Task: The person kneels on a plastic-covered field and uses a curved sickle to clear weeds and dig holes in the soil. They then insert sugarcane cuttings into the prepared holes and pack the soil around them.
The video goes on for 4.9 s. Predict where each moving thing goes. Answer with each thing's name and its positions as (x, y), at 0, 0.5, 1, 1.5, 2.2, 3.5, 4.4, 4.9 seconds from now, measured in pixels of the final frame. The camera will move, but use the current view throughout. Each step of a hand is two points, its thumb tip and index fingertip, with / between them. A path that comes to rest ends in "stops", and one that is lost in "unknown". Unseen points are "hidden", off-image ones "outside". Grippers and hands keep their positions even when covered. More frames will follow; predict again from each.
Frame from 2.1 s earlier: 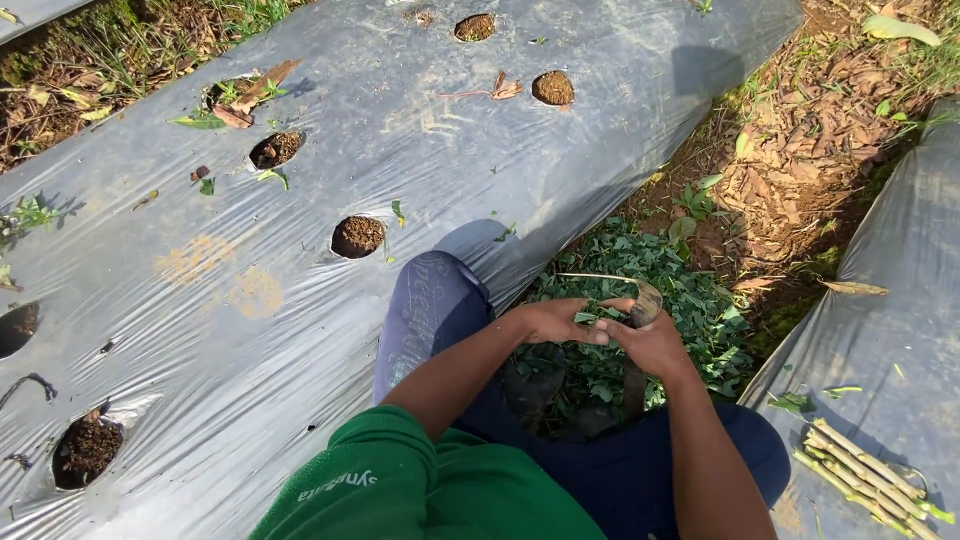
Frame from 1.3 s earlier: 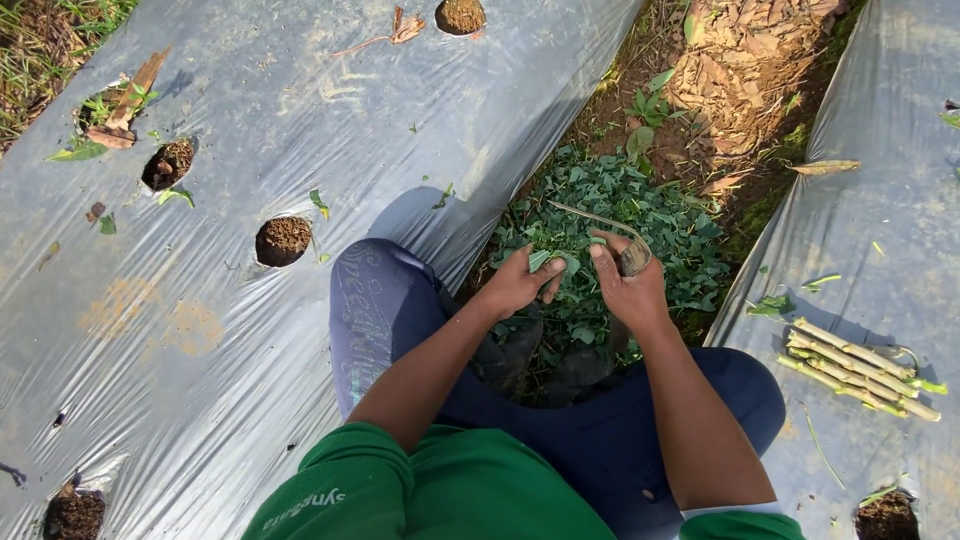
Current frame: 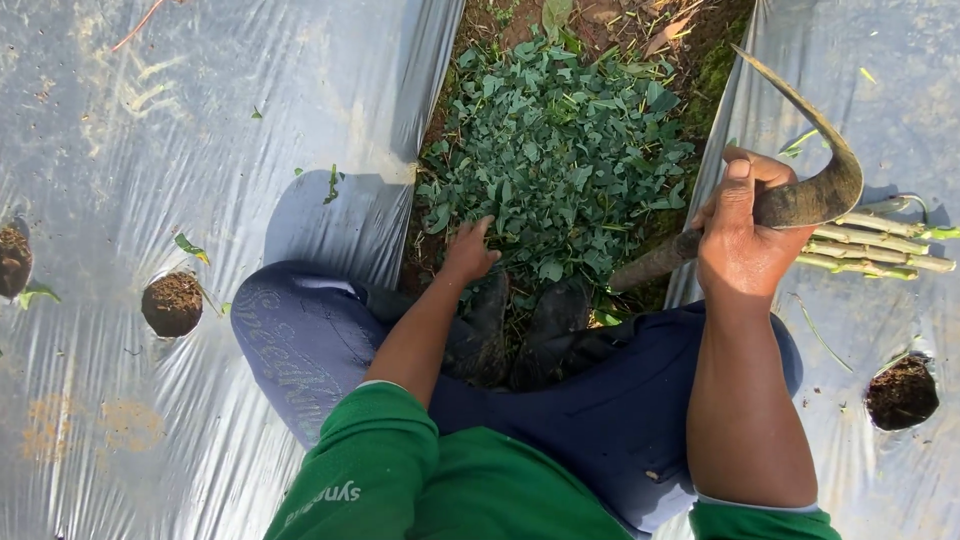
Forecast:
curved sickle with wooden handle: (780, 206) (748, 185) (747, 172) (737, 178) (761, 175) outside (899, 453) (846, 494)
thick pale cane cutting: hidden hidden hidden hidden hidden hidden (823, 214) (876, 201)
left hand: (499, 253)/(491, 216) (489, 245)/(501, 232) (497, 251)/(539, 229) (574, 254)/(578, 229) (650, 199)/(660, 207) (818, 272)/(808, 254) (771, 206)/(786, 197) (838, 223)/(848, 205)
right hand: (740, 165)/(730, 172) (709, 150)/(707, 154) (709, 139)/(701, 141) (700, 142)/(688, 147) (744, 141)/(721, 144) outside (927, 426)/(883, 434) (865, 485)/(866, 482)

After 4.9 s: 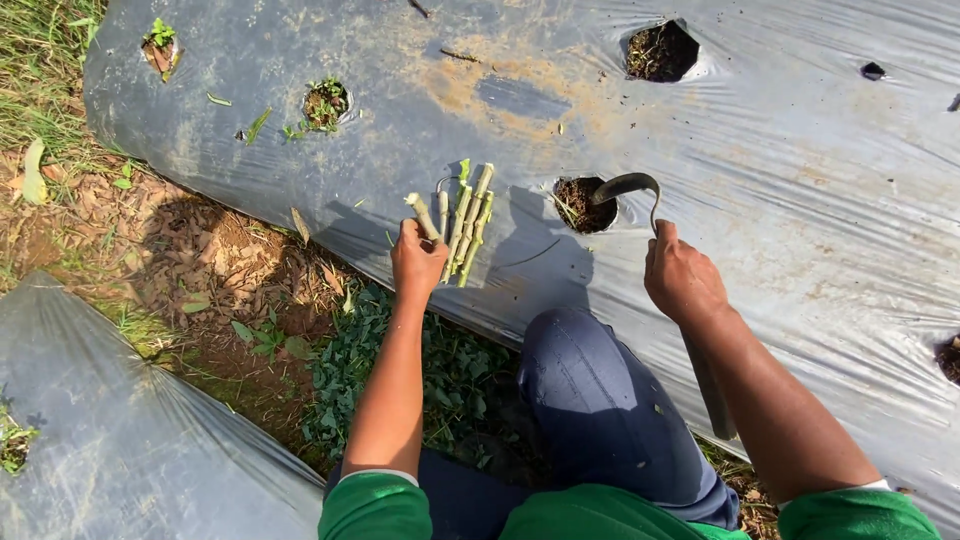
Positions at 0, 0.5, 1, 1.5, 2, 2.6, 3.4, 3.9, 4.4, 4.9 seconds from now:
curved sickle with wooden handle: (665, 258) (640, 243) (634, 243) (636, 234) (625, 233) (626, 244) (619, 220) (628, 221) (636, 244) (621, 225)
thick pale cane cutting: (426, 222) (538, 194) (543, 202) (543, 203) (539, 203) (523, 201) (523, 203) (525, 198) (536, 198) (532, 204)
left hand: (437, 246)/(428, 235) (553, 205)/(548, 194) (551, 208)/(538, 196) (552, 212)/(544, 194) (543, 205)/(521, 183) (533, 207)/(512, 184) (528, 201)/(490, 184) (540, 204)/(527, 183) (544, 200)/(538, 196) (538, 208)/(530, 197)
right hand: (652, 248)/(660, 236) (639, 246)/(638, 226) (632, 251)/(628, 229) (640, 240)/(637, 218) (628, 239)/(624, 226) (632, 251)/(626, 239) (625, 233)/(620, 220) (638, 234)/(632, 222) (640, 253)/(637, 242) (630, 239)/(621, 227)

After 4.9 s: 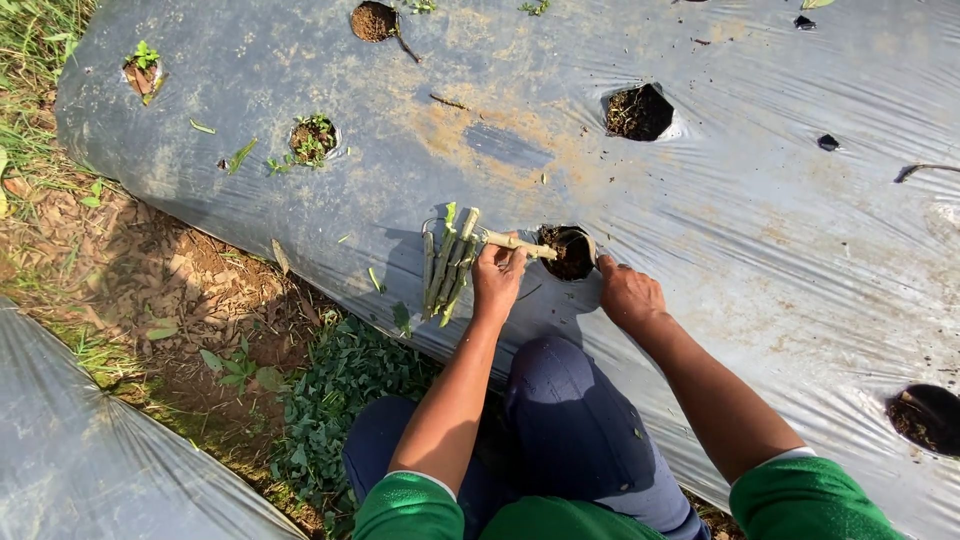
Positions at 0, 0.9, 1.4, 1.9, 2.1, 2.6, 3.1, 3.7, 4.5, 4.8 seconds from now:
curved sickle with wooden handle: (603, 268) (606, 286) (618, 274) (611, 276) (614, 267) (601, 280) (610, 258) (619, 296) (610, 300) (622, 300)
thick pale cane cutting: (518, 245) (509, 249) (504, 254) (505, 249) (504, 248) (506, 242) (505, 246) (510, 245) (533, 241) (553, 243)
left hand: (524, 250)/(516, 237) (513, 253)/(504, 241) (508, 259)/(499, 247) (511, 254)/(501, 241) (510, 253)/(502, 240) (508, 248)/(499, 235) (509, 250)/(500, 237) (515, 251)/(507, 237) (539, 249)/(536, 237) (559, 252)/(549, 244)
right hand: (611, 283)/(603, 270) (608, 294)/(614, 294) (627, 279)/(621, 270) (609, 279)/(612, 274) (611, 272)/(619, 272) (613, 291)/(604, 283) (610, 257)/(618, 264) (636, 309)/(630, 302) (622, 310)/(615, 304) (634, 308)/(627, 297)

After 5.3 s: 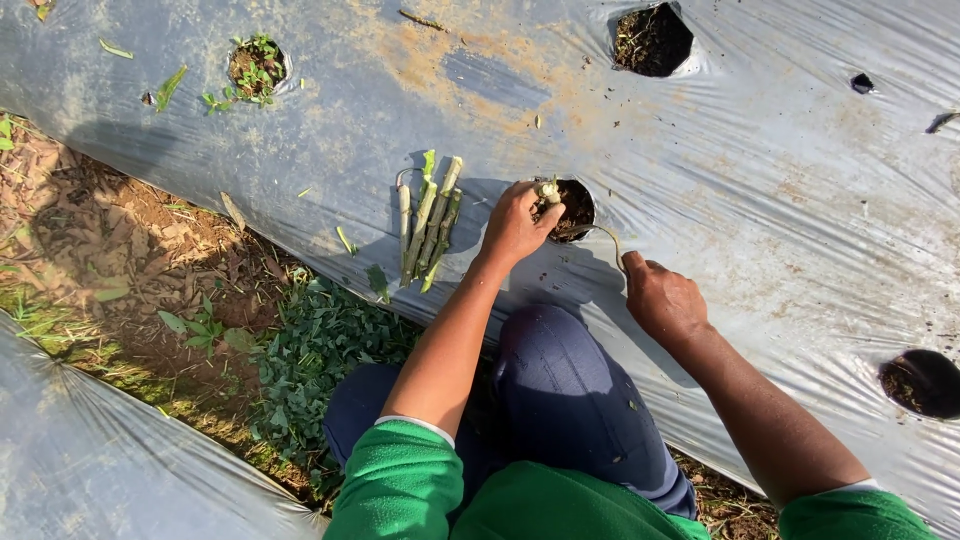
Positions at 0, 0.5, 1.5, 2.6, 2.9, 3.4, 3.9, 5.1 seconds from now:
curved sickle with wooden handle: (627, 272) (629, 269) (624, 278) (609, 238) (616, 248) (620, 250) (613, 283) (621, 280)
left hand: (562, 206)/(548, 195) (559, 209)/(548, 190) (558, 200)/(546, 192) (561, 212)/(552, 203) (561, 212)/(551, 204) (559, 212)/(546, 208) (571, 200)/(566, 187) (568, 198)/(562, 194)
right hand: (635, 277)/(632, 276) (636, 273)/(631, 270) (637, 292)/(631, 276) (617, 247)/(613, 239) (623, 260)/(619, 252) (627, 261)/(624, 253) (609, 292)/(611, 272) (619, 282)/(616, 271)

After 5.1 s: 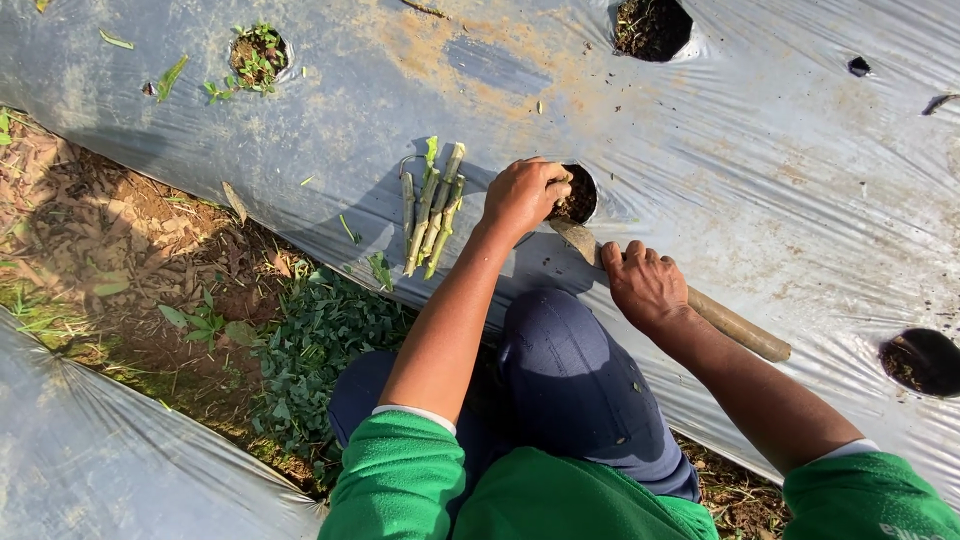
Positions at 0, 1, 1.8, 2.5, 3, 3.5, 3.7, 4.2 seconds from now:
curved sickle with wooden handle: (622, 267) (618, 238) (611, 224) (636, 249) (599, 253) (628, 254) (637, 250) (654, 263)
left hand: (570, 184)/(564, 181) (564, 189)/(560, 182) (563, 190)/(560, 182) (562, 187)/(558, 182) (561, 189)/(558, 185) (560, 189)/(558, 184) (560, 189)/(558, 182) (496, 205)/(491, 195)
right hand: (621, 268)/(618, 258) (629, 249)/(623, 240) (620, 232)/(615, 221) (641, 255)/(639, 250) (607, 261)/(599, 251) (636, 263)/(632, 257) (639, 257)/(636, 250) (653, 262)/(647, 257)

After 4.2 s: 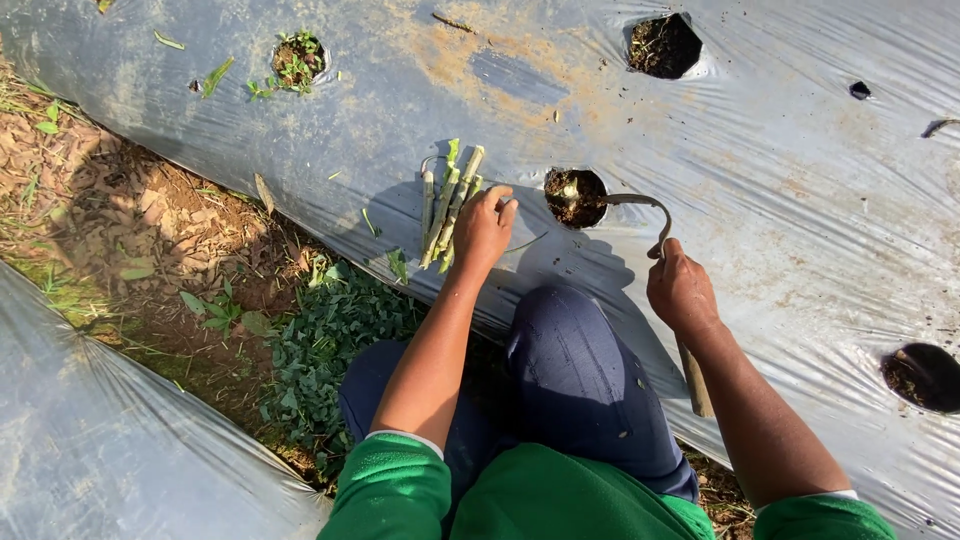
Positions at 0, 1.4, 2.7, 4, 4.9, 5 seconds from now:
curved sickle with wooden handle: (663, 267) (416, 287) outside outside outside outside
slim greenish cane cutting: (458, 225) (311, 370) outside outside outside outside
left hand: (513, 204)/(509, 195) (333, 386)/(328, 364) outside outside outside outside
right hand: (662, 266)/(656, 261) (406, 300)/(397, 296) outside outside outside outside

